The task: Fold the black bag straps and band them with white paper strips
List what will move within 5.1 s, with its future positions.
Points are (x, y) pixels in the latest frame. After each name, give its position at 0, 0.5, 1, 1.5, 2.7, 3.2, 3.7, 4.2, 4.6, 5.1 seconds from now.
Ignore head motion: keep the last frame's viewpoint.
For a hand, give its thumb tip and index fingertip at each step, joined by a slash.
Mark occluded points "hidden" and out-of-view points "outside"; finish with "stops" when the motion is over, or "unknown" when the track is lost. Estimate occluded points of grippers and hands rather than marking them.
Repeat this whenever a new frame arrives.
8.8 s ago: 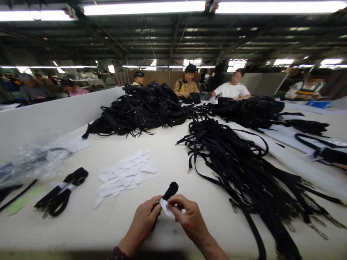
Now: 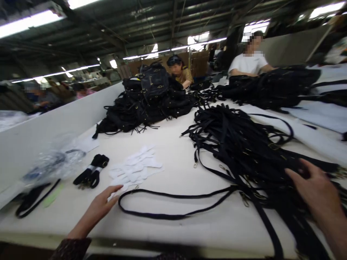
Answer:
black bag strap with metal clasps: (201, 204) (195, 201) (189, 200) (198, 199) (208, 199) (213, 194) (220, 195) (190, 193) (183, 193) (172, 198)
left hand: (119, 196)/(122, 187) (137, 195)/(143, 187) (117, 211)/(120, 205) (167, 211)/(170, 195) (169, 201)/(172, 198) (173, 197)/(175, 197) (173, 198)/(174, 197) (172, 195)/(175, 196) (171, 195)/(175, 195) (166, 196)/(168, 191)
right hand: (282, 166)/(295, 159) (230, 191)/(221, 181) (226, 191)/(222, 191) (227, 192)/(223, 192) (293, 201)/(289, 207) (267, 199)/(248, 194) (288, 216)/(275, 207) (219, 216)/(205, 212) (195, 209)/(195, 213) (175, 200)/(176, 202)

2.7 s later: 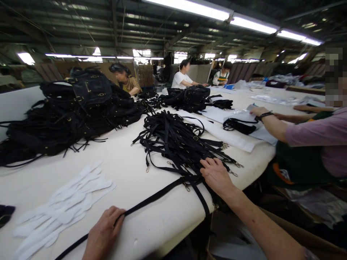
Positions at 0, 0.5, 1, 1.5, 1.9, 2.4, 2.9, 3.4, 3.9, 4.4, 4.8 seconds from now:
black bag strap with metal clasps: (160, 194) (163, 187) (169, 186) (143, 196) (138, 200) (126, 211) (126, 215) (129, 213) (131, 214) (132, 213) (128, 216)
left hand: (123, 216)/(126, 211) (126, 209)/(129, 208) (126, 210)/(129, 208) (125, 207)/(128, 207) (124, 207)/(128, 206) (116, 213)/(118, 205) (92, 241)/(97, 239) (69, 238)/(75, 226) (68, 248)/(78, 234) outside outside
right hand: (205, 170)/(204, 175) (193, 175)/(184, 176) (204, 181)/(199, 178) (166, 205)/(155, 208) (148, 209)/(148, 213) (129, 211)/(130, 213) (136, 210)/(135, 212) (142, 203)/(139, 209) (142, 205)/(140, 208) (143, 209)/(142, 210) (144, 211)/(142, 211)

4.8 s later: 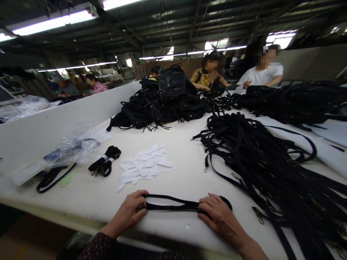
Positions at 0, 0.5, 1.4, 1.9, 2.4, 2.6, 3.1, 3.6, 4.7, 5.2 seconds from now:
black bag strap with metal clasps: (183, 205) (182, 205) (184, 207) (189, 208) (196, 214) (199, 213) (181, 209) (178, 207) (177, 198) (175, 194)
left hand: (144, 209)/(145, 210) (144, 206)/(146, 206) (141, 210)/(149, 197) (181, 207)/(185, 205) (188, 216)/(193, 213) (194, 225)/(200, 222) (178, 219)/(182, 217) (174, 211)/(177, 212) (173, 201)/(177, 197) (172, 198)/(176, 189)
right hand: (201, 213)/(199, 211) (203, 210)/(200, 203) (203, 213)/(200, 209) (205, 214)/(199, 208) (212, 222)/(216, 228) (202, 208)/(207, 208) (196, 209)/(191, 204) (190, 210)/(185, 207) (184, 200)/(180, 197) (183, 196)/(175, 189)

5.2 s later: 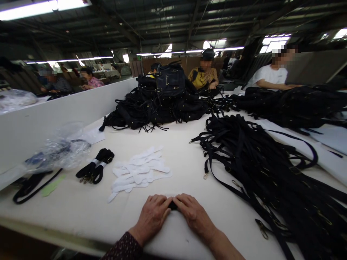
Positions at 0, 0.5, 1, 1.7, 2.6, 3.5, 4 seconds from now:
black bag strap with metal clasps: (172, 205) (173, 210) (168, 208) (125, 198) (155, 208) (172, 206) (175, 208)
white paper strip: hidden hidden hidden (130, 162) (186, 191) (174, 195) (184, 218)
left hand: (169, 209)/(174, 198) (168, 212)/(169, 210) (160, 214)/(163, 210) (125, 193)/(130, 193) (157, 202)/(160, 204) (176, 204)/(172, 190) (175, 210)/(177, 203)
right hand: (181, 207)/(172, 199) (177, 208)/(173, 206) (146, 175)/(141, 176) (132, 164)/(130, 166) (196, 189)/(194, 188) (183, 202)/(182, 194) (193, 223)/(187, 219)

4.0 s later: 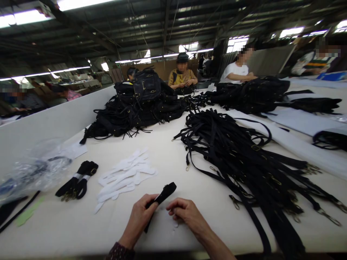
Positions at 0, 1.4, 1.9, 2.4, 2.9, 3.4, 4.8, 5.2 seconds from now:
black bag strap with metal clasps: (158, 201) (152, 203) (160, 205) (159, 206) (159, 206) (159, 207) (156, 209) (156, 208)
white paper strip: (167, 207) (167, 211) (162, 203) (162, 197) (161, 200) (161, 204) (161, 202) (159, 199)
left hand: (158, 203)/(161, 197) (153, 201)/(155, 204) (159, 207)/(163, 202) (158, 206)/(158, 191) (158, 207)/(157, 193) (158, 208)/(160, 194) (157, 208)/(157, 191) (158, 208)/(158, 193)
right hand: (175, 210)/(170, 208) (175, 217)/(167, 217) (164, 205)/(159, 205) (164, 199)/(164, 198) (162, 200)/(163, 202) (161, 199)/(162, 202) (162, 204)/(158, 199) (163, 206)/(159, 198)

